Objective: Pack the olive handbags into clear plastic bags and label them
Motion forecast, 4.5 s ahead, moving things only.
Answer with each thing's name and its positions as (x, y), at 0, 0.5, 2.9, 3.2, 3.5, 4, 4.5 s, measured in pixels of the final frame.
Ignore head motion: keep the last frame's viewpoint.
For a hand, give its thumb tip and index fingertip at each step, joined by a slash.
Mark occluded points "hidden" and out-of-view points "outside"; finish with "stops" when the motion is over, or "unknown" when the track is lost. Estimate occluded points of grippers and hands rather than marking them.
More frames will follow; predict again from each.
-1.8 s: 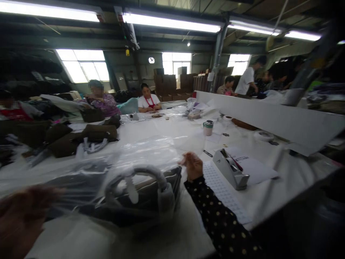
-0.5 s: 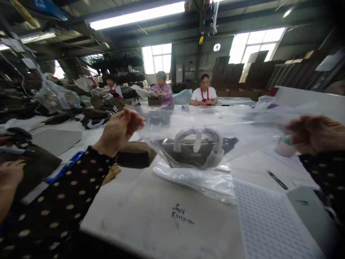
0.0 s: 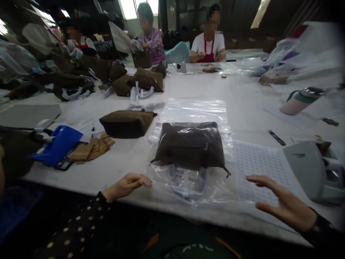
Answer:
olive handbag with wrapped handles: (190, 149) (191, 151) (188, 148) (187, 148) (194, 141) (196, 144) (196, 156)
clear plastic bag: (191, 164) (194, 173) (194, 168) (193, 166) (200, 166) (199, 166) (195, 165)
left hand: (144, 181)/(149, 187) (166, 169)/(166, 170) (182, 166)/(176, 155) (183, 166)/(184, 156) (182, 155)/(183, 147) (201, 227)/(195, 201) (161, 193)/(165, 195)
right hand: (247, 207)/(240, 185) (185, 209)/(183, 213) (185, 164)/(190, 160) unknown

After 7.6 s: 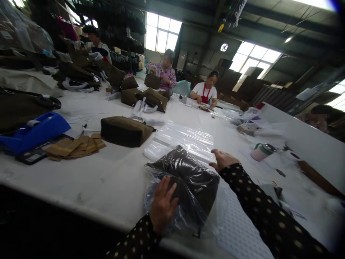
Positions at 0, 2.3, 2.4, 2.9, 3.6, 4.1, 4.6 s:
olive handbag with wrapped handles: (126, 131) (126, 131) (117, 133) (152, 123) (166, 176) (171, 200) (174, 182)

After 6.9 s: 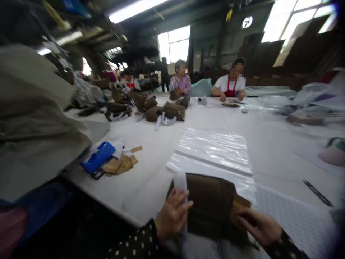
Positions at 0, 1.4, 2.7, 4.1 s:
clear plastic bag: hidden hidden (210, 161) (211, 149)
left hand: (185, 215)/(191, 206) (217, 191)/(217, 187) (196, 165)/(194, 165) (199, 145)/(196, 147)

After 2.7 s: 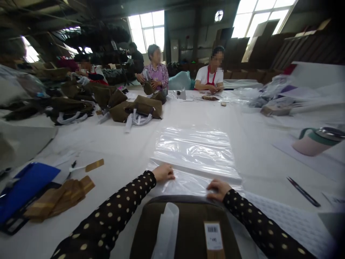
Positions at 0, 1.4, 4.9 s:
clear plastic bag: (191, 169) (191, 158) hidden
left hand: (175, 177)/(171, 178) (174, 158)/(170, 160) unknown
right hand: (207, 194)/(207, 189) (204, 169)/(201, 168) unknown

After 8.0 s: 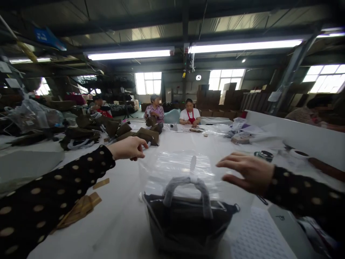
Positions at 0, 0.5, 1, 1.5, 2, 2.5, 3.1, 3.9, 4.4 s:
olive handbag with wrapped handles: (188, 224) (189, 225) (186, 224) (186, 224) (183, 194) (178, 198) (171, 197) stops
clear plastic bag: (188, 205) (189, 207) (186, 204) (185, 207) (185, 178) (182, 212) (176, 199) stops
sheet of small labels: (259, 237) (259, 237) (259, 237) (259, 237) (259, 237) (259, 237) outside outside outside
left hand: (146, 157)/(146, 152) (144, 155)/(144, 153) (141, 161)/(138, 163) (135, 172)/(139, 162) (142, 142)/(148, 146) (144, 209)/(145, 221) outside (260, 212)/(251, 203) (265, 210)/(261, 211)
right hand: (223, 183)/(217, 170) (191, 197)/(185, 185) (204, 184)/(201, 176) (263, 174)/(254, 160) (230, 144)/(235, 149) (231, 225)/(232, 232) outside outside (294, 245)/(287, 239)

